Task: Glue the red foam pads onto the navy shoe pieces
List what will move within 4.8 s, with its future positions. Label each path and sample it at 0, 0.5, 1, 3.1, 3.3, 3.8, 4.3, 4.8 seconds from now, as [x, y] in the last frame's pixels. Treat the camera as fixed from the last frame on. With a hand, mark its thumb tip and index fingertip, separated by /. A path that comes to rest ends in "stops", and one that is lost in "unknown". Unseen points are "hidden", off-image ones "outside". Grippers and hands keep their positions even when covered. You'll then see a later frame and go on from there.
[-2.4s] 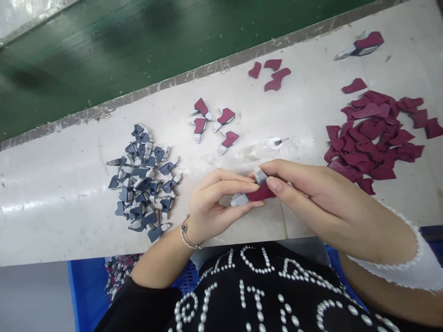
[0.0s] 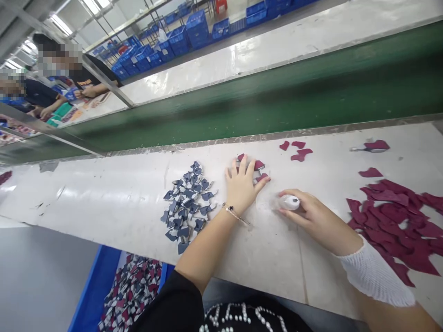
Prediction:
clear glue bottle: [286, 203] [338, 220] [367, 210] [314, 222] [308, 221] [305, 220] stops
navy shoe piece: hidden hidden [258, 211] [270, 224] stops
left hand: [268, 179]/[256, 162] [209, 186]/[212, 184] [263, 203]/[258, 209] [284, 240]/[270, 220] [284, 243]/[270, 222] [288, 249]/[272, 224] stops
right hand: [275, 205]/[276, 199] [326, 218]/[321, 204] [365, 220]/[334, 210] [291, 238]/[308, 227] [290, 234]/[302, 225] [287, 233]/[297, 224] [286, 229]/[298, 224] [286, 235]/[299, 229]

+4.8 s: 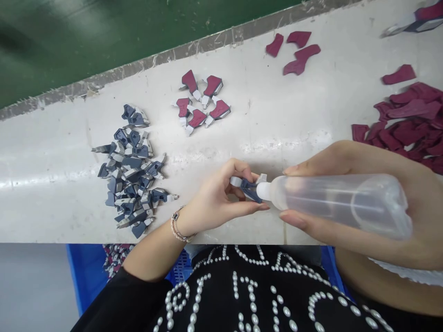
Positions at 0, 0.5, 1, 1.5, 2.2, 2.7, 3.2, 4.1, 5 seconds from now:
navy shoe piece: [249, 189] [245, 185] [245, 185] [248, 192] [251, 195] [244, 186] [233, 179] [251, 178] [253, 179]
left hand: [272, 214]/[252, 183] [263, 207]/[245, 180] [261, 206]/[245, 180] [261, 218]/[248, 186] [267, 221]/[254, 188] [258, 206]/[242, 177] [252, 196]/[230, 175] [258, 195]/[250, 174] [257, 192]/[251, 180]
right hand: [280, 214]/[303, 199] [288, 214]/[310, 205] [291, 208]/[302, 199] [296, 199]/[301, 185] [278, 199]/[303, 193] [349, 186]/[367, 133] [280, 167]/[281, 135] [299, 220]/[294, 218] [266, 188]/[279, 194]

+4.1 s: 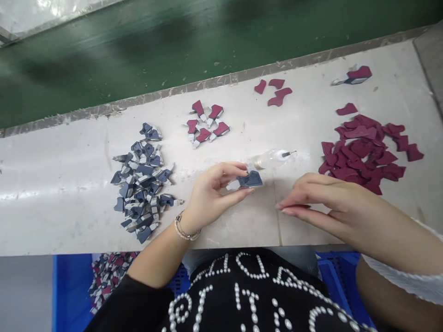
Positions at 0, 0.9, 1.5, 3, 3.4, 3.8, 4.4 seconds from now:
navy shoe piece: [248, 180] [250, 180] [250, 180] [258, 197] [259, 199] [260, 200] [257, 196]
red foam pad: hidden [254, 185] [253, 184] [258, 202] [260, 205] [260, 206] [257, 201]
left hand: [254, 193]/[247, 176] [253, 191]/[248, 180] [258, 195]/[251, 181] [269, 213]/[257, 197] [269, 221]/[259, 201] [267, 215]/[257, 201] [264, 211]/[252, 196]
right hand: [286, 210]/[284, 213] [259, 184]/[270, 190] [258, 181]/[269, 189] [263, 192]/[281, 214] [264, 195]/[282, 216] [265, 195]/[290, 216] [262, 203]/[257, 206]

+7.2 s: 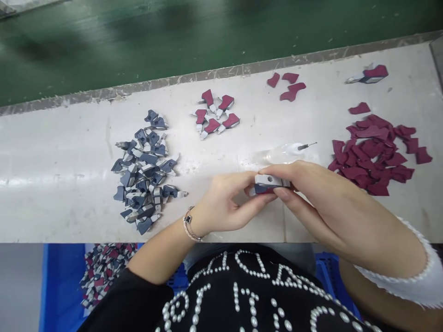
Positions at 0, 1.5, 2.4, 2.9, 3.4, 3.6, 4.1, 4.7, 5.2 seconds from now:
clear glue bottle: [284, 153] [295, 153] [389, 140] [341, 158] [329, 164] [324, 163] [323, 163] [322, 164] [326, 169]
navy shoe piece: [269, 184] [208, 112] stops
navy shoe piece: hidden hidden [250, 153] [255, 176] [258, 177] [259, 178] [258, 176] stops
left hand: [275, 198]/[270, 196] [176, 129]/[167, 129] [270, 162]/[252, 140] [276, 193]/[252, 165] [280, 193]/[261, 174] [281, 193]/[262, 174] [280, 192]/[261, 172] [279, 188]/[259, 171] [279, 191]/[258, 169]
right hand: [276, 192]/[258, 177] [282, 157]/[277, 149] [360, 161]/[336, 137] [300, 173]/[309, 151] [289, 176]/[308, 169] [285, 175]/[305, 168] [284, 175]/[305, 166] [281, 176]/[299, 165] [285, 179]/[312, 175]

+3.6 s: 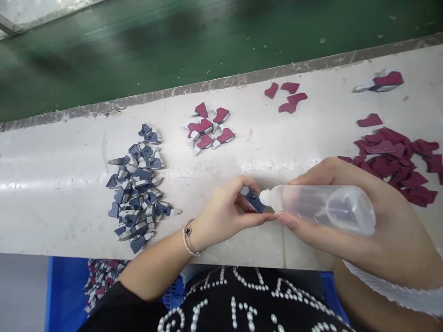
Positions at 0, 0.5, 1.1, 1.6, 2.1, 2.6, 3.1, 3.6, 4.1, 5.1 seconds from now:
clear glue bottle: [321, 206] [320, 206] [318, 206] [322, 215] [332, 216] [340, 216] [329, 213] [332, 207] [334, 205] [349, 179]
navy shoe piece: [255, 200] [253, 199] [254, 198] [253, 195] [249, 192] [250, 193] [250, 193] [251, 195] [253, 200] [254, 203]
left hand: [277, 221]/[258, 195] [276, 219]/[257, 193] [275, 215]/[255, 192] [274, 218]/[254, 190] [270, 212]/[249, 186] [266, 211]/[251, 189] [264, 210]/[251, 190] [264, 209]/[251, 192] [270, 220]/[254, 197] [277, 233]/[256, 198]
right hand: [277, 212]/[300, 203] [276, 211]/[300, 201] [273, 211]/[294, 198] [276, 218]/[308, 213] [282, 221]/[308, 216] [290, 220]/[311, 210] [279, 215]/[305, 209] [287, 215]/[311, 209] [285, 211]/[312, 206] [324, 187]/[326, 147]

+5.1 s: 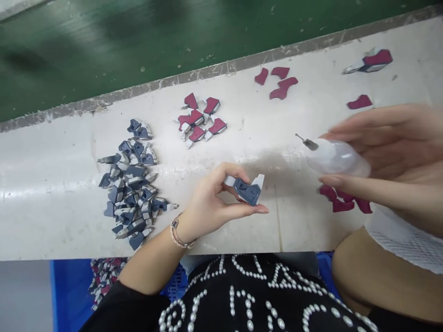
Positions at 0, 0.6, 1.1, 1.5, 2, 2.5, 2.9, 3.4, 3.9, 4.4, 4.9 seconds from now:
clear glue bottle: [337, 160] [271, 156] stops
navy shoe piece: [247, 191] [244, 176] [256, 192] [260, 200] [259, 198] [261, 199] [260, 198] [259, 198] [255, 195] stops
red foam pad: hidden hidden [317, 193] [297, 197] [265, 203] [265, 201] [264, 199] [263, 198] [260, 196] stops
left hand: [270, 218]/[249, 186] [257, 192]/[241, 173] [266, 202]/[255, 189] [272, 212]/[255, 200] [266, 208]/[260, 196] [266, 210]/[262, 196] [265, 207]/[261, 196] [266, 209]/[260, 194] [259, 207]/[255, 192] stops
right hand: [314, 170]/[315, 130] [311, 182]/[315, 167] [311, 195]/[304, 195] [290, 220]/[287, 227] [273, 203]/[277, 209] [274, 197]/[279, 203] [272, 197]/[280, 203] [276, 193]/[279, 201] [269, 194]/[268, 189] [271, 193]/[269, 191] [268, 193]/[266, 197]

